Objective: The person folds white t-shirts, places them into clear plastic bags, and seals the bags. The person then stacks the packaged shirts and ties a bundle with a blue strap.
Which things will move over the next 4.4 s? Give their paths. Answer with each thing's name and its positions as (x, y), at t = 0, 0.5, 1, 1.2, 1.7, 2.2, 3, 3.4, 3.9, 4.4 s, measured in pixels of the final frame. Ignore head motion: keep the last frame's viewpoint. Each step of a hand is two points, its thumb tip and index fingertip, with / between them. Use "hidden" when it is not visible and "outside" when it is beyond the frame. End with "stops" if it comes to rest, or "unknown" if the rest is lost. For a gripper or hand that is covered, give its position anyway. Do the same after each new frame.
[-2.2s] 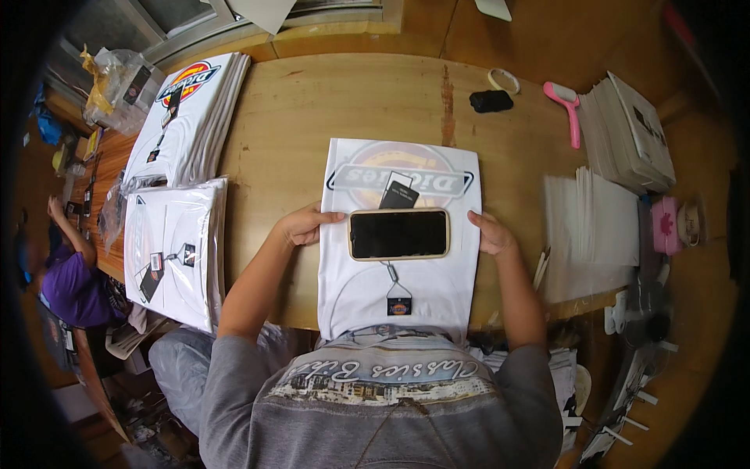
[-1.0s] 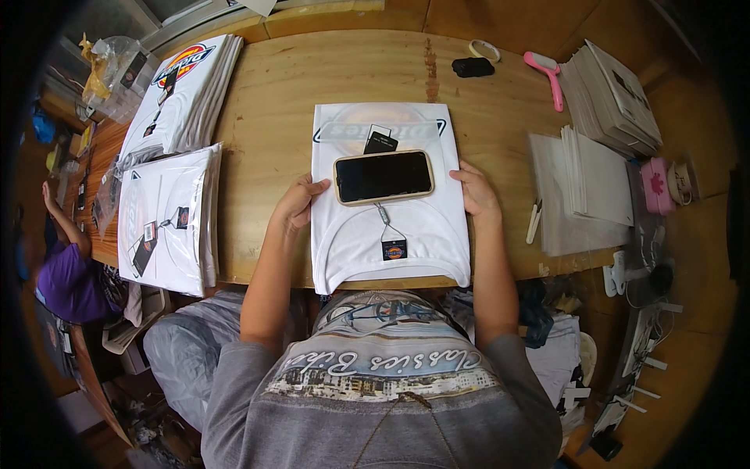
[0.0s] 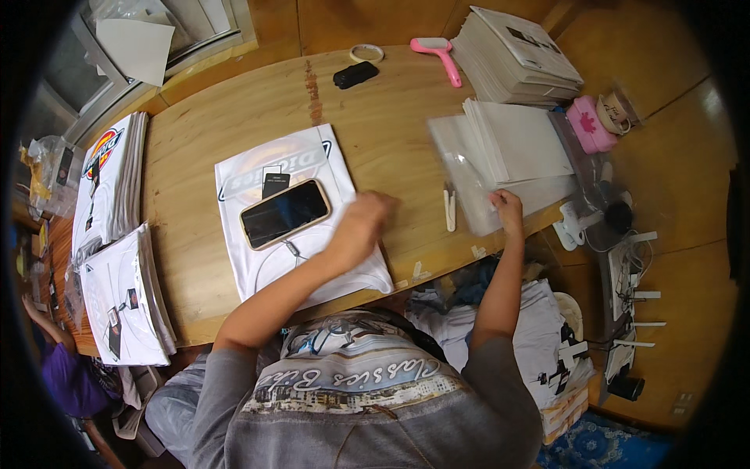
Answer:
clear plastic bag: (475, 174) (478, 165) (477, 155) (402, 170) (134, 276) (162, 212) (164, 142) (140, 51) (249, 86) (252, 102)
left hand: (377, 224)/(390, 203) (479, 236)/(488, 210) (447, 191)/(439, 162) (351, 159)/(366, 148) (89, 310)/(110, 278) (279, 421)/(279, 421) (107, 127)/(114, 71) (74, 99)/(56, 103) (220, 152)/(220, 151) (223, 168)/(218, 166)
right hand: (491, 198)/(492, 198) (500, 188)/(501, 186) (453, 160)/(448, 154) (381, 183)/(381, 165) (227, 187)/(234, 194) (201, 130)/(206, 132) (303, 28)/(262, 40) outside (334, 106)/(334, 104) (342, 123)/(343, 118)

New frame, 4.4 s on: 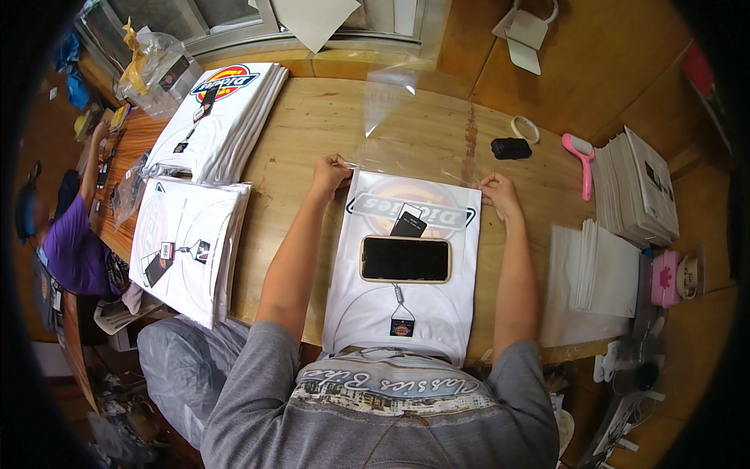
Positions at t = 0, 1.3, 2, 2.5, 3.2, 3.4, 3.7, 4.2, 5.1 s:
folded white t-shirt: (404, 265) (404, 265) (404, 265) (402, 272) (402, 272) (399, 275) (394, 263) (380, 285) (416, 134)
clear plastic bag: (416, 129) (415, 175) (415, 175) (415, 175) (407, 229) (399, 270) (393, 271) (382, 290) (416, 140)
black smartphone in beige case: (405, 259) (524, 241) (534, 257) stops
left hand: (351, 171)/(347, 166) (338, 241)/(327, 220) (332, 259)/(325, 239) (323, 310)/(321, 296) (332, 264)/(329, 266) (318, 332)/(319, 330) (324, 360)/(326, 359) (408, 226)/(415, 208) (318, 116)/(318, 97)
right hand: (480, 186)/(484, 183) (515, 260)/(532, 243) (475, 281)/(493, 262) (473, 318)/(479, 304) (475, 285)/(475, 284) (465, 347)/(465, 345) (465, 347)/(464, 345) (464, 352)/(471, 334) (535, 163)/(538, 162)

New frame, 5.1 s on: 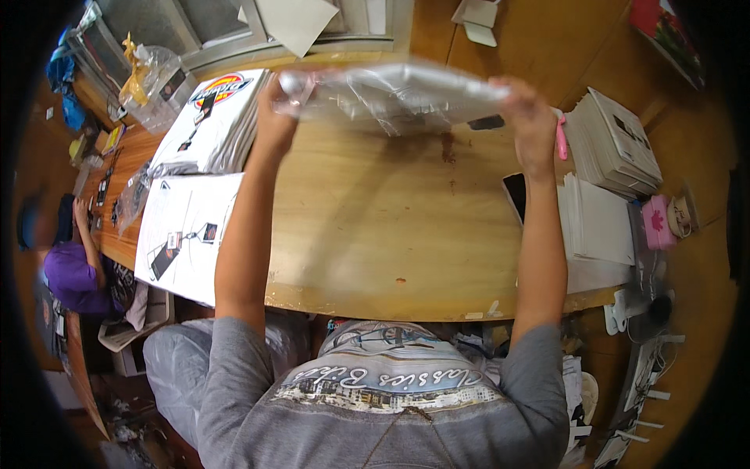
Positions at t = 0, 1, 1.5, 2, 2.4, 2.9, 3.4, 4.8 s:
folded white t-shirt: (396, 96) (389, 176) (389, 176) (389, 176) (389, 176) (389, 176) (393, 183) (396, 182)
clear plastic bag: (396, 96) (391, 178) (393, 180) (395, 179) (395, 188) (395, 188) (395, 188) (397, 183)
left hand: (317, 84)/(316, 73) (329, 247)/(321, 232) (337, 255)/(327, 241) (337, 258)/(327, 243) (325, 265)/(319, 248) (322, 269)/(334, 257) (322, 270)/(328, 260) (371, 248)/(365, 223)
right hand: (496, 105)/(498, 103) (341, 271)/(346, 264) (378, 284)/(380, 275) (347, 276)/(352, 274) (536, 387)/(538, 387) (476, 268)/(465, 257) (468, 258)/(468, 256) (393, 242)/(388, 225)

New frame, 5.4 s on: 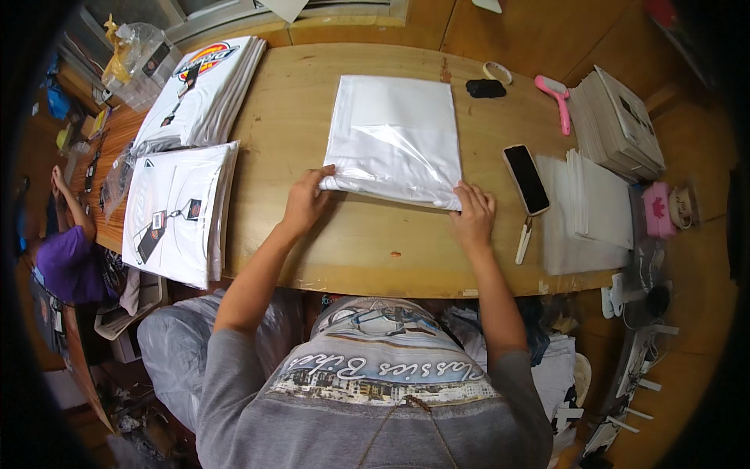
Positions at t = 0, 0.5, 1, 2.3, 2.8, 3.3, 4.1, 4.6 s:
folded white t-shirt: (393, 141) (390, 203) (375, 206) (375, 206) (375, 206) (375, 206) hidden hidden
clear plastic bag: (393, 141) (390, 203) (375, 206) (375, 206) (375, 206) (375, 206) hidden hidden
stack of bagged white t-shirts: (178, 213) (178, 213) (178, 213) (178, 218) (189, 232) (197, 248) (353, 214) (328, 134)
left hand: (330, 189)/(332, 169) (320, 105)/(302, 110) (387, 171)/(378, 147) (171, 254)/(179, 252) (172, 279)/(183, 271) (176, 298)/(171, 291) (316, 240)/(279, 216) (281, 183)/(251, 143)
right hand: (449, 208)/(461, 188) (485, 119)/(490, 111) (394, 164)/(405, 142) (215, 156)/(228, 148) (223, 162)/(230, 145) (206, 217)/(220, 203) (431, 196)/(439, 186) (435, 166)/(449, 141)

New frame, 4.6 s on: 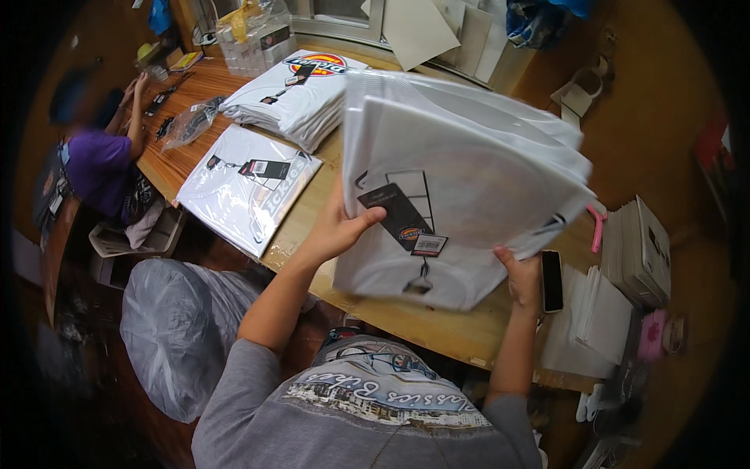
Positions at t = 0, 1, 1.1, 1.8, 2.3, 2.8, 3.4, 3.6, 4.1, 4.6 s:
stack of bagged white t-shirts: (451, 193) (461, 208) (446, 229) (410, 273) (403, 276) (425, 272) stops
blue fabric strap: hidden hidden hidden hidden (496, 447) (456, 442) outside (569, 465) (507, 419) (551, 422)
white thread snips: (533, 332) (533, 332) (533, 332) (533, 332) (533, 332) (533, 332) (533, 332) (533, 332) (542, 309) (546, 403)
left hand: (384, 212)/(366, 165) (391, 209)/(386, 191) (395, 205)/(390, 204) (436, 185)/(417, 182) (430, 171)/(408, 166) (475, 175)/(490, 159) (525, 450)/(532, 444) (520, 399)/(521, 397) (482, 387)/(488, 386) (516, 403)/(532, 396)
right hand: (497, 247)/(512, 231) (500, 251)/(515, 232) (497, 245)/(500, 234) (436, 184)/(449, 187) (469, 223)/(480, 207) (438, 452)/(454, 456) outside/(547, 464) outside (531, 313)/(537, 308) (542, 408)/(541, 393)

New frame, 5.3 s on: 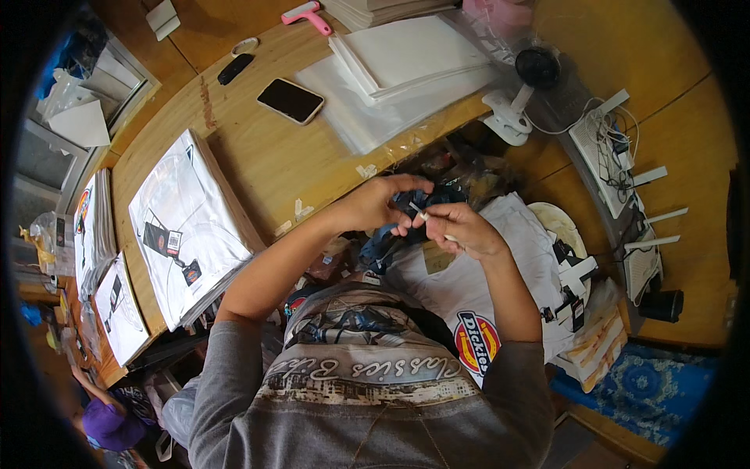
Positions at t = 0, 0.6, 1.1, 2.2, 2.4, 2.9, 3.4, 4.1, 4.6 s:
blue fabric strap: (410, 205) (331, 191) (328, 197) (122, 166) (148, 172) (137, 261) (175, 174) (142, 134) (154, 220)
white thread snips: (431, 223) (328, 138) stops
left hand: (408, 217)/(428, 187) (346, 157)/(330, 134) (351, 187)/(359, 180) (125, 199)/(131, 203) (147, 201)/(154, 206) (165, 273)/(170, 275) (134, 286)/(136, 285) (164, 148)/(165, 146) (225, 191)/(228, 188)
right hand: (428, 222)/(419, 227) (362, 211)/(349, 205) (578, 260)/(594, 251) (213, 98)/(216, 105) (227, 118)/(229, 123) (245, 154)/(247, 158) (288, 146)/(294, 152) (261, 188)/(251, 182) (248, 211)/(242, 203)

